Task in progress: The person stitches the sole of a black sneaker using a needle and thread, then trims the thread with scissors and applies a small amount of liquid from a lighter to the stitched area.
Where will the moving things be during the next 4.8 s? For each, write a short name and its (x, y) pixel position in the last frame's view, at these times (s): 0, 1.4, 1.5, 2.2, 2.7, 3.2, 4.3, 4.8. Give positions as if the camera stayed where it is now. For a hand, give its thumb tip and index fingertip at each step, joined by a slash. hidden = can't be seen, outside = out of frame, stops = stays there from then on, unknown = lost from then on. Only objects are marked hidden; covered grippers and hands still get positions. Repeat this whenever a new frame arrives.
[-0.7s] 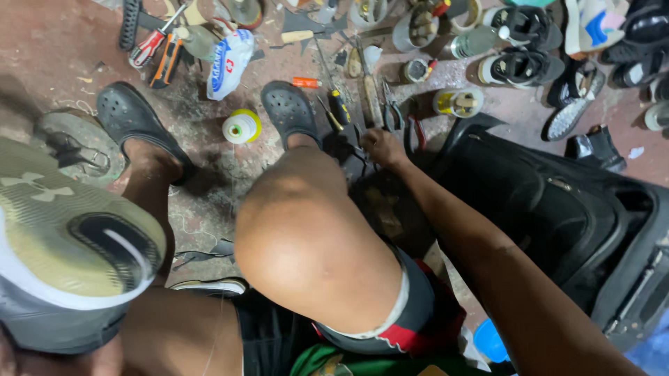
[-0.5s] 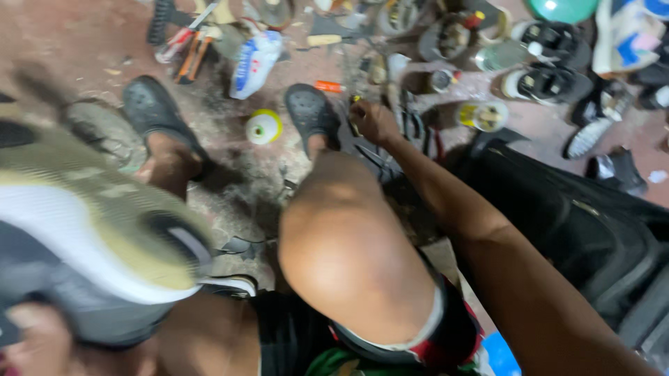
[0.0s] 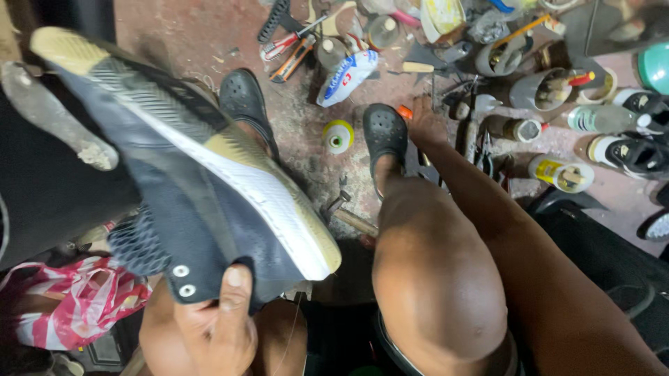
black sneaker with white and tan sole: (193, 178) (134, 278) (258, 218) (302, 233) (265, 202) (279, 238) (267, 227) (262, 227)
orange lighter: (406, 112) (443, 180) (434, 179) (466, 185) (429, 198) (421, 181) (434, 181) (408, 198)
left hand: (235, 273)/(204, 232) (283, 363)/(283, 323) (313, 299)/(308, 257) (288, 375)/(305, 270) (323, 258)/(304, 202) (337, 279)/(315, 228) (361, 254)/(343, 216) (371, 277)/(360, 248)
right hand: (393, 100)/(407, 75) (420, 231)/(389, 196) (410, 234)/(384, 184) (452, 303)/(434, 182) (421, 305)/(416, 225) (405, 267)/(412, 196) (460, 223)/(443, 191) (439, 202)/(398, 230)

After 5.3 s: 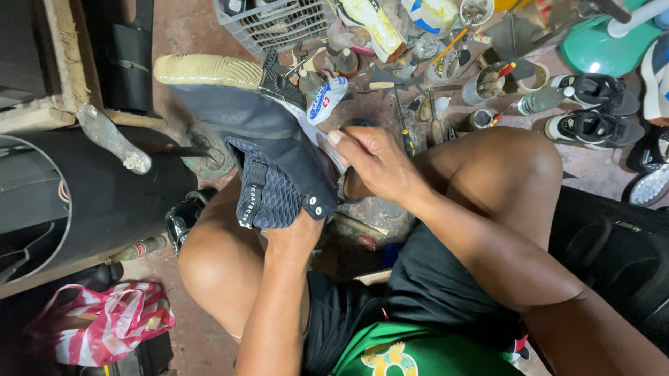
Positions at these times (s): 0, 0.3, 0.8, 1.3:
black sneaker with white and tan sole: (261, 131) (272, 130) (273, 134) (275, 137)
left hand: (327, 171)/(320, 153) (334, 170)/(330, 155) (335, 173)/(334, 161) (334, 181)/(328, 162)
right hand: (334, 138)/(348, 160) (341, 135)/(355, 159) (348, 130)/(358, 158) (343, 144)/(354, 150)

